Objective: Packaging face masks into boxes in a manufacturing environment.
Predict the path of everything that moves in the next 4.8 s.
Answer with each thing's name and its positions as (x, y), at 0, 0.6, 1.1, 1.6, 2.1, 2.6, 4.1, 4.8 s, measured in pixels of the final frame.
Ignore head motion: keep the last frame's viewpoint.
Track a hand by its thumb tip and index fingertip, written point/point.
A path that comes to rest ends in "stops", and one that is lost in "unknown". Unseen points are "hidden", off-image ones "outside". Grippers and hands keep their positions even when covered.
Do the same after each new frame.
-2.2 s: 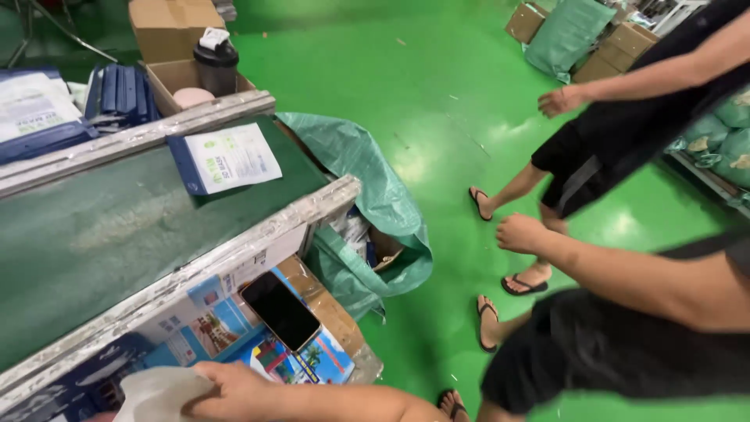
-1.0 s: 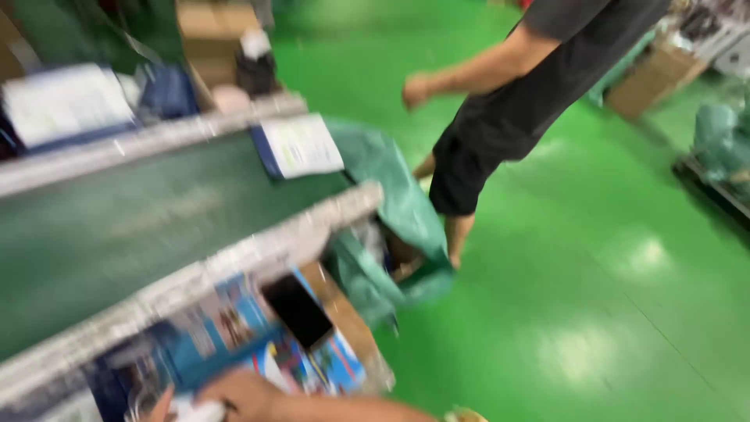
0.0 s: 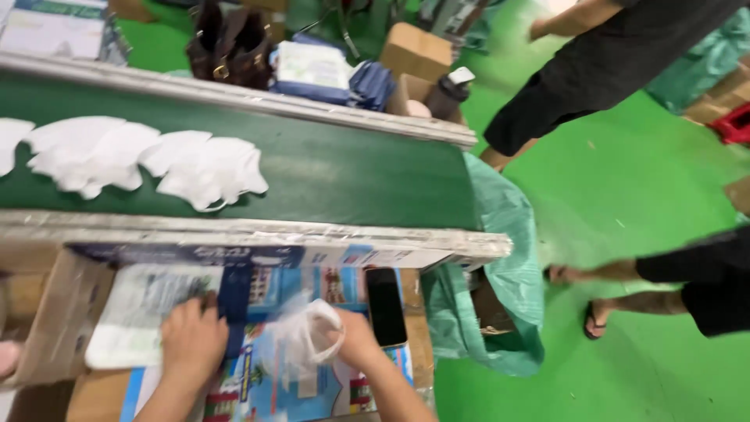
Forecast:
stack of white face masks: (305, 334) (294, 308) (296, 328) (267, 322) (268, 328) (248, 339) hidden hidden
white and navy mask pouch: (164, 307) (164, 307) (182, 305) (199, 286) (204, 309) (204, 321) (372, 219) (413, 161)
stack of white face masks: (209, 170) (209, 170) (209, 170) (209, 170) (209, 170) (209, 170) (209, 170) (264, 177)
left hand: (222, 323)/(214, 304) (217, 318)/(212, 309) (220, 305)/(207, 303) (209, 331)/(208, 329) (244, 342)/(228, 344) (219, 329)/(220, 323) (214, 204)/(183, 175) (243, 189)/(247, 174)
right hand: (314, 339)/(313, 324) (312, 335)/(296, 311) (308, 343)/(298, 326) (261, 333)/(273, 318) (263, 356)/(267, 340) (263, 367)/(254, 346) (347, 294)/(338, 282) (331, 291)/(334, 261)

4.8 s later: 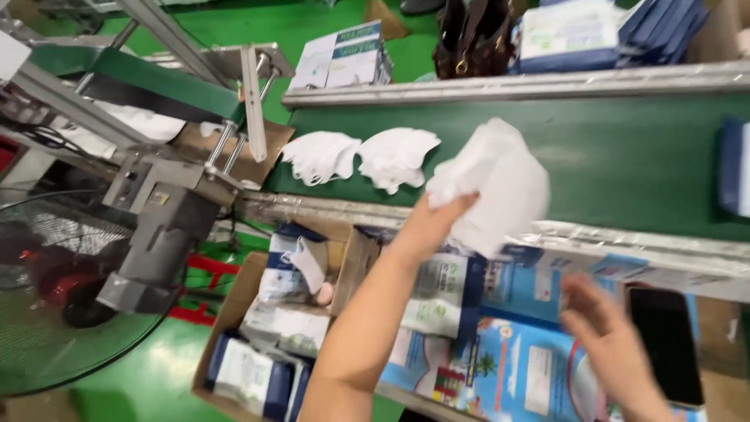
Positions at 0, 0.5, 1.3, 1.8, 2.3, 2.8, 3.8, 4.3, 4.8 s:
stack of white face masks: (492, 188) (523, 315) (523, 358) (574, 324) (495, 345) (487, 311) hidden hidden hidden
white and navy mask pouch: (443, 295) (443, 295) (443, 295) (443, 295) (433, 292) (434, 303) (474, 364) (477, 372) (469, 393)
left hand: (471, 202)/(476, 185) (504, 313)/(516, 297) (501, 355)/(524, 321) (463, 314)/(460, 303) (461, 310)/(467, 312) (472, 324)/(465, 323) (460, 334)/(456, 316) (464, 343)/(462, 329) (470, 354)/(469, 339)
right hand: (563, 322)/(570, 285) (549, 333)/(570, 267) (515, 362)/(514, 342) (570, 345)/(570, 331) (492, 351)/(501, 325) (487, 341)/(483, 327) (486, 368)/(484, 356) (479, 355)/(481, 345) (487, 366)/(485, 348)

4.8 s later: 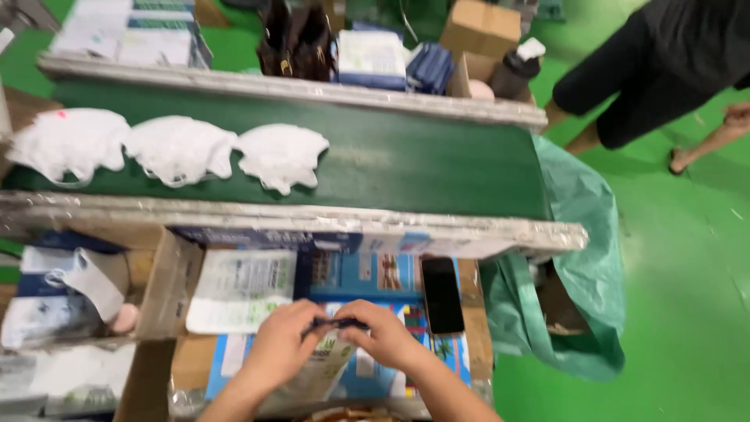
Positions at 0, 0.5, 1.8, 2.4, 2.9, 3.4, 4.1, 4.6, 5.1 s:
white and navy mask pouch: (322, 358) (326, 331) (393, 228) (549, 186) stops
stack of white face masks: (281, 156) (281, 156) (281, 156) (364, 151) (355, 270) (352, 314) (359, 298) (342, 289) (326, 313)
white and navy mask pouch: (248, 290) (248, 290) (248, 290) (248, 290) (248, 290) (248, 290) (248, 290) (279, 281) (293, 342)
left hand: (322, 332)/(319, 319) (309, 324)/(310, 312) (278, 241)/(268, 209) (362, 172)/(366, 150) (329, 299)/(317, 247) (346, 324)/(352, 286) (301, 292)/(296, 286) (327, 323)/(317, 317) (305, 302)/(300, 291)
right hand: (338, 337)/(334, 322) (337, 331)/(345, 319) (417, 265)/(408, 265) (384, 320)/(378, 314) (374, 293)/(382, 271) (346, 330)/(347, 308) (384, 312)/(377, 298) (349, 306)/(346, 296) (331, 335)/(326, 330)

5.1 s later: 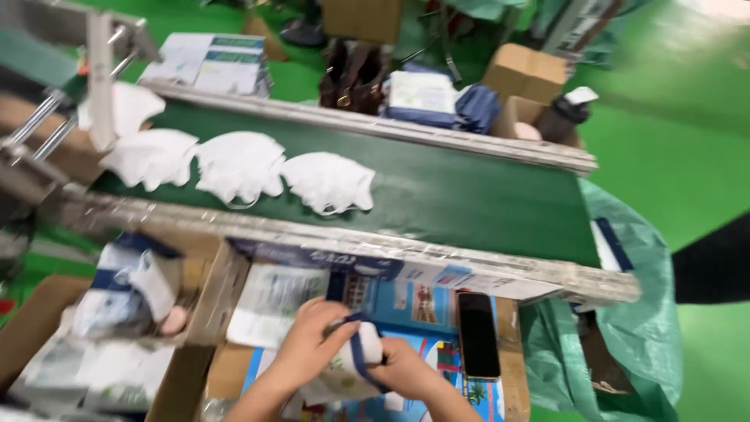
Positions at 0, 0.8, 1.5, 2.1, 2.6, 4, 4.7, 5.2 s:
white and navy mask pouch: (340, 367) (363, 362) (379, 359) (576, 185) (576, 185) hidden hidden hidden
stack of white face masks: (329, 182) (329, 182) (329, 182) (369, 167) (400, 314) (364, 356) (363, 339) hidden
white and navy mask pouch: (275, 302) (275, 302) (275, 302) (275, 302) (275, 302) (297, 294) (353, 369) (364, 369)
left hand: (351, 327)/(348, 315) (365, 308)/(365, 301) (361, 319)/(361, 297) (370, 189)/(370, 172) (366, 330)/(366, 275) (346, 313)/(339, 308) (352, 306)/(346, 277) (357, 332)/(356, 329)
right hand: (367, 364)/(361, 359) (372, 359)/(364, 349) (419, 353)/(418, 334) (430, 325)/(423, 320) (412, 332)/(424, 307) (382, 359)/(383, 326) (362, 364)/(358, 346) (365, 390)/(359, 382)

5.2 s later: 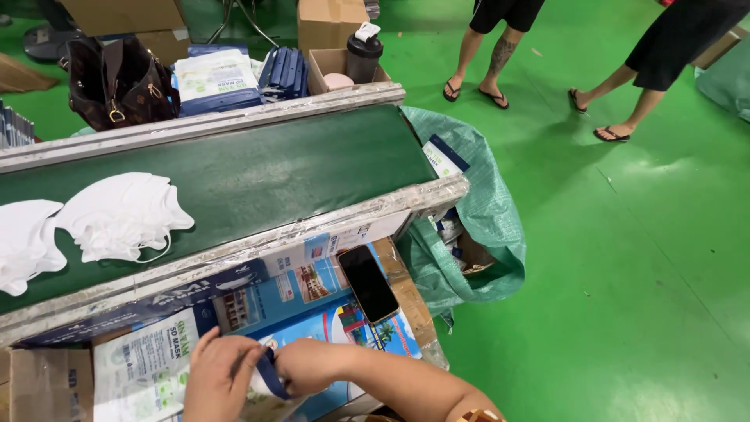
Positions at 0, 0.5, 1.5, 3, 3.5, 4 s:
white and navy mask pouch: (267, 389) (263, 389) (265, 335) (373, 180) stops
stack of white face masks: (123, 216) (123, 216) (123, 216) (278, 343) (278, 353) (328, 314)
left hand: (253, 353)/(252, 351) (244, 359)/(240, 355) (241, 328)/(222, 313) (282, 360)/(271, 313) (282, 370)/(275, 316) (235, 355)/(223, 341)
right hand: (294, 396)/(286, 393) (279, 380)/(276, 376) (334, 313)/(330, 315) (292, 365)/(292, 318) (285, 364)/(279, 336) (325, 319)/(319, 309)

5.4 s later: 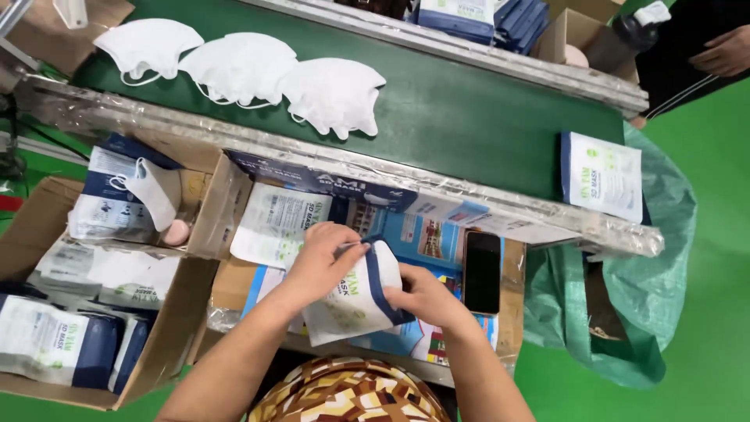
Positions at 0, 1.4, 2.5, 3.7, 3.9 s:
white and navy mask pouch: (356, 293) (389, 266) (564, 150) stops
stack of white face masks: (333, 94) (333, 94) (405, 220) (370, 275) (372, 269)
left hand: (364, 251)/(357, 248) (325, 242)/(321, 217) (384, 236)/(381, 195) (364, 275)/(377, 234) (366, 277)/(375, 236)
right hand: (383, 293)/(374, 279) (416, 251)/(415, 254) (417, 238)/(428, 213) (373, 286)/(385, 266) (372, 282)/(383, 261)

